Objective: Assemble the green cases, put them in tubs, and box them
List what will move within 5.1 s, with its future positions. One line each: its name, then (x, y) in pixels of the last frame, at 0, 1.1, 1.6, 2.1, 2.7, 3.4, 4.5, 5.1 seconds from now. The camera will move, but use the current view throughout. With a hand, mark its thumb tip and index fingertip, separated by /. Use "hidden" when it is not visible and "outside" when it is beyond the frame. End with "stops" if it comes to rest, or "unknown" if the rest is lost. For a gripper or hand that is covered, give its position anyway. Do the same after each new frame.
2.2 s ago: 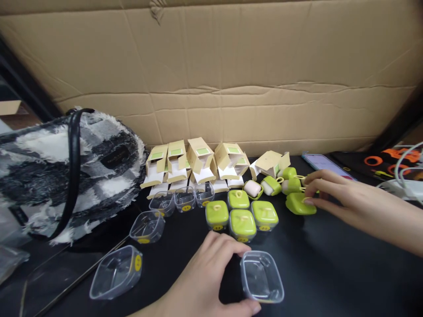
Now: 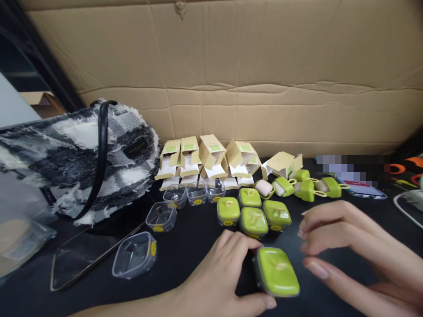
green lid with loop: (278, 270) (322, 229) (302, 213) stops
clear plastic tub: (260, 275) (313, 241) (303, 229) stops
clear plastic tub: (134, 255) hidden hidden (263, 289) (271, 283) (266, 265) (252, 266) (252, 267)
green lid with loop: (283, 187) (283, 187) (283, 187) (283, 187) (282, 186) (298, 244) (273, 265) (269, 263)
right hand: (304, 265)/(302, 257) (327, 238)/(312, 221) (312, 204)/(303, 189) (295, 180)/(296, 177) (285, 176)/(289, 174) (304, 232)/(311, 228) (276, 263)/(281, 262) (279, 254)/(279, 252)

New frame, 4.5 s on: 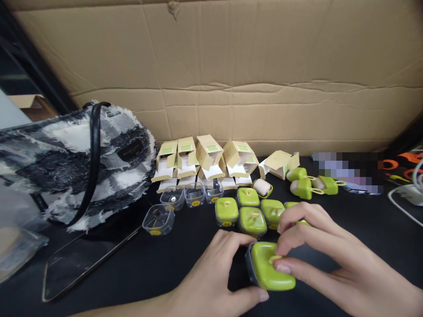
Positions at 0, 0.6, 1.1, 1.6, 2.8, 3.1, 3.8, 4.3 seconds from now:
clear plastic tub: (252, 267) (252, 269) (251, 270) (253, 272) (282, 200) hidden hidden hidden
green lid with loop: (272, 266) (268, 264) (267, 265) (269, 268) (287, 191) stops
clear plastic tub: (159, 220) (159, 220) (159, 220) (159, 220) (184, 253) (238, 284) (258, 271) (258, 266)
green lid with loop: (302, 188) (302, 188) (302, 188) (302, 188) (302, 188) (302, 188) (306, 183) (309, 178)
left hand: (264, 301)/(258, 248) (264, 300)/(259, 248) (260, 298)/(260, 251) (235, 273)/(240, 248) (174, 262)/(193, 244) (220, 299)/(248, 275) (253, 316)/(252, 260) (250, 302)/(249, 254)
right hand: (276, 263)/(280, 262) (278, 255)/(278, 252) (265, 281)/(255, 257) (271, 295)/(256, 252) (310, 180)/(304, 181) (316, 190)/(321, 190) unknown

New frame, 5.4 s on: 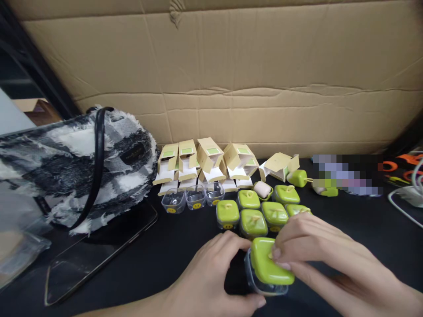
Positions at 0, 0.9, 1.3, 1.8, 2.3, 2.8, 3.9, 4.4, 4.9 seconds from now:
clear plastic tub: (259, 279) (251, 275) (251, 276) (251, 276) (250, 276) (239, 274) (239, 270) hidden hidden
green lid with loop: (272, 261) (270, 271) (269, 270) (268, 271) (266, 271) (244, 256) (236, 255) stops
clear plastic tub: (196, 198) (196, 198) (196, 198) (196, 198) (196, 198) (196, 198) (194, 191) (283, 272) (261, 261)
left hand: (259, 308)/(256, 260) (260, 307)/(255, 255) (261, 312)/(256, 259) (259, 313)/(257, 259) (263, 312)/(257, 248) (233, 272)/(247, 241) (190, 201)/(195, 183) (281, 304)/(269, 248) (261, 293)/(255, 243)
right hand: (288, 266)/(280, 270) (279, 268)/(275, 273) (279, 269)/(273, 274) (282, 269)/(274, 266) (272, 291)/(260, 261) (308, 172)/(303, 171) (307, 180)/(306, 175) (307, 179)/(306, 170) (305, 178)/(304, 170)

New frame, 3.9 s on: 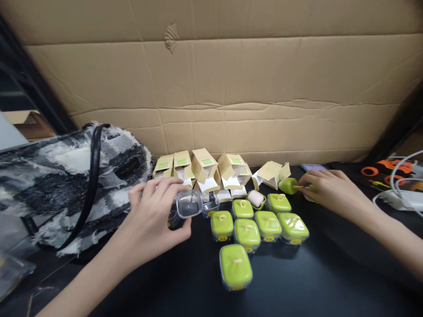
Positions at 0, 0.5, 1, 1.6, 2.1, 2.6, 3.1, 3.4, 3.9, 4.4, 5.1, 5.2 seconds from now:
clear plastic tub: (189, 204) (278, 284) (257, 274) (257, 270) (258, 270) (258, 273) (256, 285) (256, 287) (246, 279) (248, 283) (252, 288) (252, 288)
green lid with loop: (289, 186) (289, 185) (288, 186) (294, 180) (291, 215) (271, 256) (260, 264) (260, 265) (259, 269) stops
left hand: (185, 215)/(190, 196) outside/(264, 260) (257, 309)/(250, 256) (252, 298)/(245, 255) (256, 292)/(244, 255) (259, 303)/(244, 255) (259, 302)/(242, 254) (258, 300)/(243, 254) (257, 301)/(242, 255) (257, 303)/(243, 254) (215, 232)/(216, 214) (187, 207)/(191, 194)
right hand: (298, 188)/(298, 183) (299, 187)/(297, 179) (297, 186)/(295, 178) (300, 173)/(304, 170) (302, 204)/(301, 200) (276, 248)/(276, 250) (270, 255)/(266, 261) (269, 259)/(265, 266) (269, 260)/(265, 271) (266, 259)/(264, 265) (258, 274)/(250, 257) (256, 272)/(248, 254)

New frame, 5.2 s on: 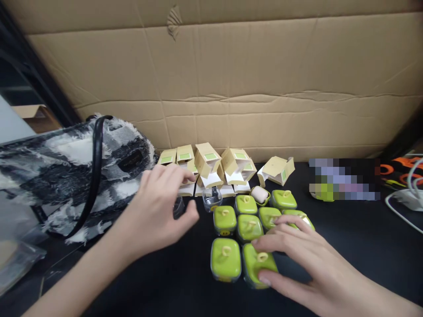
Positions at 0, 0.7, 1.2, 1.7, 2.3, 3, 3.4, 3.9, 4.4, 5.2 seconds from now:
clear plastic tub: hidden (283, 207) (283, 207) (283, 207) (283, 206) (289, 202) (289, 203) (287, 203) (283, 205) (288, 205)
green lid with loop: (284, 199) (284, 199) (284, 199) (284, 199) (285, 198) (292, 191) (290, 192) (289, 193) (286, 196) (289, 195)
green lid with loop: (260, 264) (272, 263) stops
clear plastic tub: (177, 208) (235, 250) (304, 300) (293, 263) (292, 260) (290, 257) stops
right hand: (258, 267)/(250, 250) (303, 178)/(299, 180) (287, 188)/(287, 191) (283, 192)/(284, 193) (286, 192)/(285, 193) (301, 181)/(298, 183) (293, 182)/(291, 185) (291, 182)/(288, 184) (283, 196)/(286, 195) (330, 188)/(327, 181)

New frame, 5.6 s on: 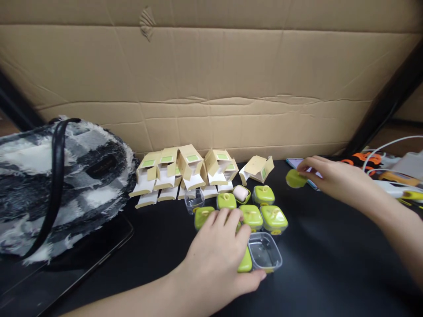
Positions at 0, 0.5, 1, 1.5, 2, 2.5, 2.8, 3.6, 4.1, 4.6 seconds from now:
clear plastic tub: (264, 252) (265, 252) (266, 265) (260, 268) (264, 269) (265, 269) (265, 269) (265, 269) (265, 269) hidden
green lid with loop: (296, 179) (286, 217) (267, 244) (267, 251) (266, 250) (264, 252) (264, 252) (264, 252) (264, 252) hidden
clear plastic tub: (194, 201) (194, 201) (194, 201) (194, 201) (194, 201) (195, 200) (195, 200) (220, 217) (253, 240) (310, 247)
green lid with white insert: (241, 194) (241, 194) (241, 194) (241, 194) (241, 194) (241, 194) (241, 194) (241, 194) (242, 185) (308, 169)
left hand: (264, 275)/(248, 241) (266, 274)/(247, 240) (267, 276)/(249, 237) (266, 277)/(248, 239) (266, 275)/(248, 238) (242, 220)/(238, 208) (193, 205)/(201, 197) unknown
right hand: (298, 172)/(299, 170) (294, 204)/(291, 202) (275, 241)/(271, 245) (272, 242)/(270, 250) (270, 245)/(269, 252) (285, 213)/(283, 215) (288, 189)/(286, 190) (247, 190)/(248, 184) (239, 185)/(238, 179) (286, 180)/(297, 159)

